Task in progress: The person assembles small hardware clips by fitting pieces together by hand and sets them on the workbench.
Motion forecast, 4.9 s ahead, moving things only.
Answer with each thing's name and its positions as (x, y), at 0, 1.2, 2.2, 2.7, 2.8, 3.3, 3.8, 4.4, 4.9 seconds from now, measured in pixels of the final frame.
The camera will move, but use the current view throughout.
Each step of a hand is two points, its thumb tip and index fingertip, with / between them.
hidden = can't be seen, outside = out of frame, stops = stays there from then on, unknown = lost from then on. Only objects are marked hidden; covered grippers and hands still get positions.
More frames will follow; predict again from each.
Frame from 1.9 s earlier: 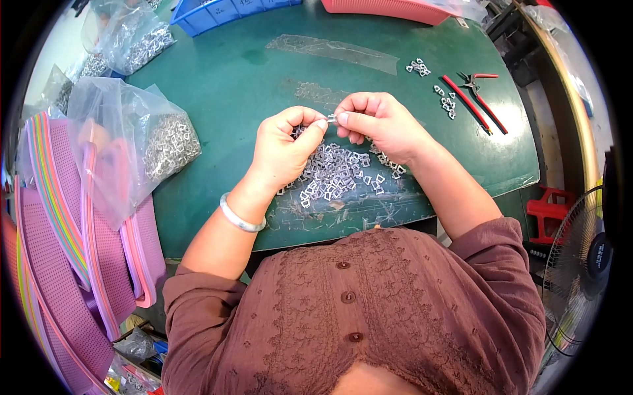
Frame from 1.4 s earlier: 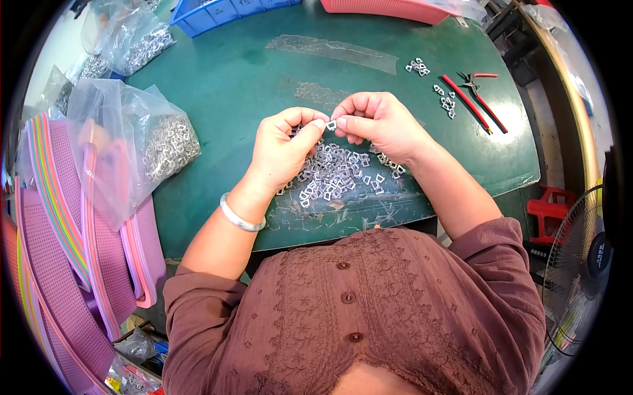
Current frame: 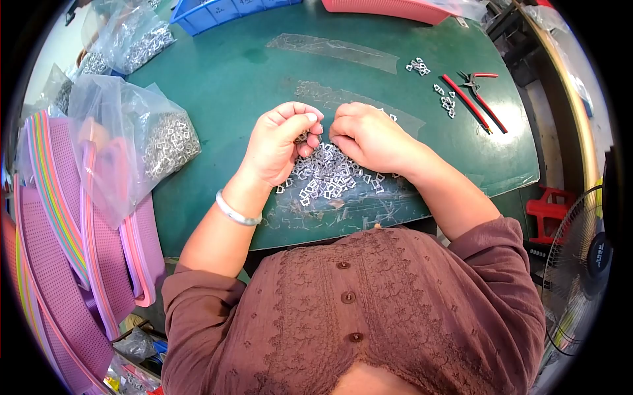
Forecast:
left hand: (312, 115)/(317, 116) (325, 120)/(332, 127) (318, 119)/(326, 130) unknown
right hand: (339, 140)/(342, 139) (340, 110)/(337, 114) (337, 116)/(333, 121) (336, 120)/(335, 121) (337, 118)/(335, 120) (338, 118)/(336, 125) (338, 120)/(336, 126) (340, 122)/(343, 126) (340, 121)/(338, 126)

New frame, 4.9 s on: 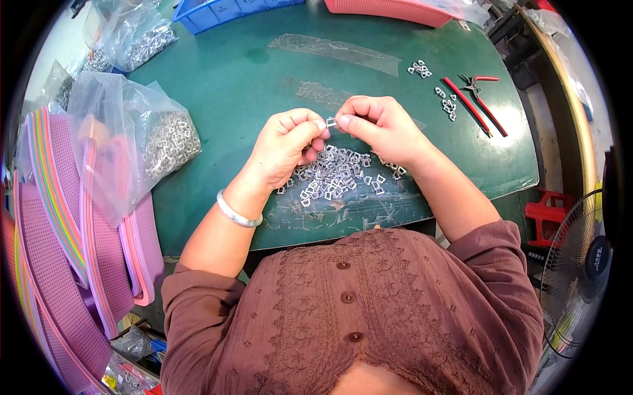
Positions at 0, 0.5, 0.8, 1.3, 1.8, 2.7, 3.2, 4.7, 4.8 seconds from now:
handful of silver metal clips: hidden hidden hidden hidden hidden (291, 128) (127, 163) hidden hidden
small silver metal clip: (331, 122) (331, 122) (331, 123) (333, 126) (331, 124) (308, 108) (136, 125) hidden hidden
left hand: (321, 123)/(325, 133) (322, 122)/(325, 132) (322, 122)/(325, 132) (325, 122)/(327, 126) (322, 120)/(326, 123) (295, 104)/(302, 107) (118, 122)/(127, 123) (231, 173)/(225, 166) (234, 183)/(231, 176)
right hand: (342, 122)/(340, 127) (341, 120)/(337, 124) (342, 121)/(337, 125) (342, 122)/(335, 124) (354, 115)/(343, 108) outside outside outside outside

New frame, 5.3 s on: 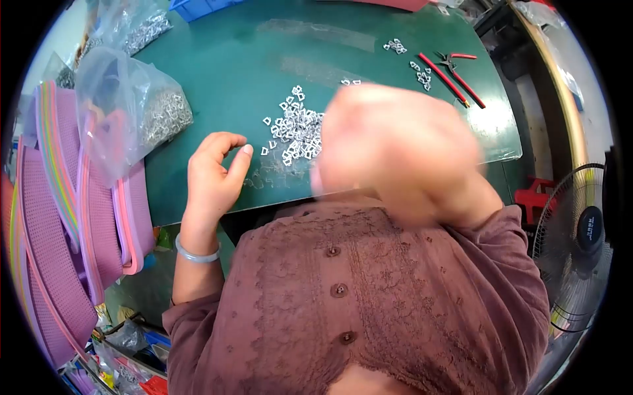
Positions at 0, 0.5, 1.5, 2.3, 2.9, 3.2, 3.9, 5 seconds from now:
small silver metal clip: hidden hidden hidden (298, 78) (309, 78) (307, 79) (303, 80) (290, 92)
left hand: (246, 148)/(242, 143) (266, 144)/(261, 132) (282, 130)/(281, 120) (291, 80)/(293, 81) (301, 80)/(307, 86) (297, 80)/(304, 87) (295, 80)/(299, 85) (288, 85)/(297, 79)
right hand: (350, 151)/(323, 164) (345, 91)/(323, 85) (328, 97)/(319, 94) (301, 80)/(299, 82) (314, 70)/(312, 74) (312, 73)/(311, 77) (310, 78)/(305, 83) (336, 94)/(337, 89)

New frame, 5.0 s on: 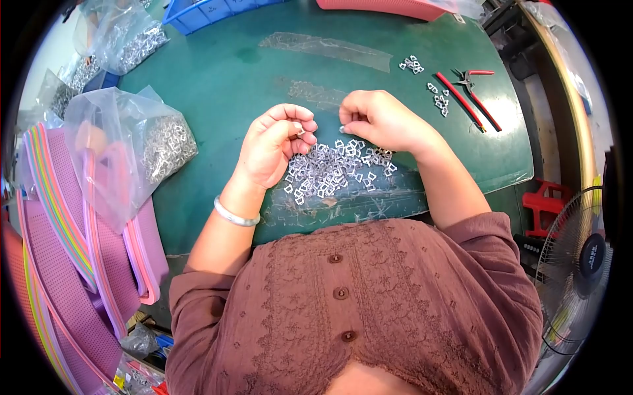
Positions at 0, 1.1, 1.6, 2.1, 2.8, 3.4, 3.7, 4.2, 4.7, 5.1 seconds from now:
small silver metal clip: (342, 129) (315, 114) (316, 118) (309, 116) hidden hidden hidden hidden hidden hidden
left hand: (298, 122)/(308, 115) (307, 119)/(313, 116) (306, 119)/(315, 125) (298, 115)/(303, 115) (283, 115)/(289, 109) (289, 116)/(295, 113) (288, 114)/(294, 112) (286, 114)/(292, 111) (301, 118)/(303, 122) (299, 119)/(304, 123)
right hand: (350, 128)/(351, 123) (326, 115)/(322, 115) (326, 120)/(324, 118) (332, 112)/(323, 106) (322, 120)/(317, 116) (321, 118)/(319, 113) (316, 118)/(315, 114) (312, 113)/(310, 110) (314, 116)/(317, 114) (317, 116)/(314, 115)

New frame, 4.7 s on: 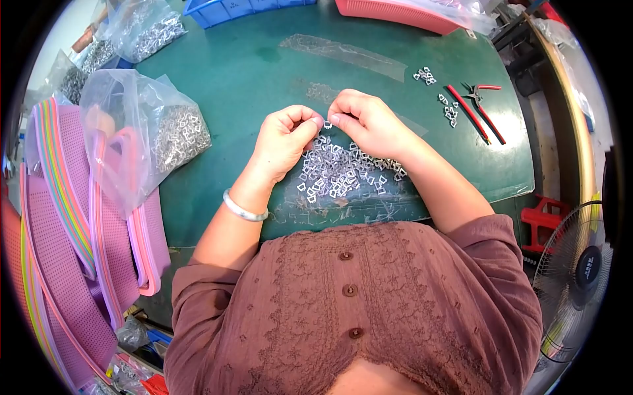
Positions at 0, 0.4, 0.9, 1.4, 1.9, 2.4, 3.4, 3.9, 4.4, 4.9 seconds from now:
small silver metal clip: (327, 124) (329, 124) (330, 123) (331, 120) (324, 121) (327, 119) (305, 117) hidden hidden hidden
small silver metal clip: hidden hidden hidden hidden hidden hidden (334, 122) (330, 107) (328, 119) (328, 118)
left hand: (321, 118)/(323, 122) (320, 119)/(324, 123) (321, 118)/(325, 122) (319, 119)/(326, 128) (314, 117)/(320, 126) (319, 120)/(325, 124) (297, 111)/(299, 114) (316, 116)/(324, 116) (321, 117)/(325, 122) unknown
right hand: (334, 117)/(336, 116) (337, 118)/(334, 117) (336, 121)/(333, 124) (339, 120)/(336, 117) (344, 129)/(336, 119) (338, 125)/(336, 115) (341, 126)/(341, 118) (338, 104)/(332, 106) (335, 113)/(331, 115) (337, 115)/(332, 119)

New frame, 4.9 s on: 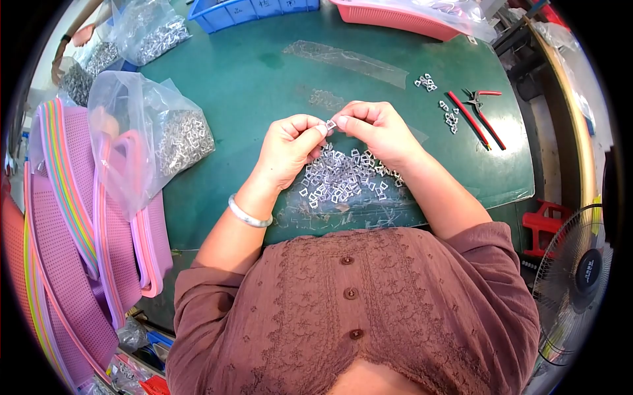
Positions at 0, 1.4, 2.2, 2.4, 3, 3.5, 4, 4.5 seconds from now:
small silver metal clip: hidden (344, 126) (333, 130) (331, 130) (327, 120) (330, 123) (332, 123) (339, 127)
right hand: (339, 122)/(334, 126) (350, 132)/(348, 124) (337, 123)/(333, 123) (338, 124)/(331, 122) (340, 125)/(337, 120) (339, 127)/(336, 123) (339, 125)/(336, 125) (349, 130)/(351, 126)

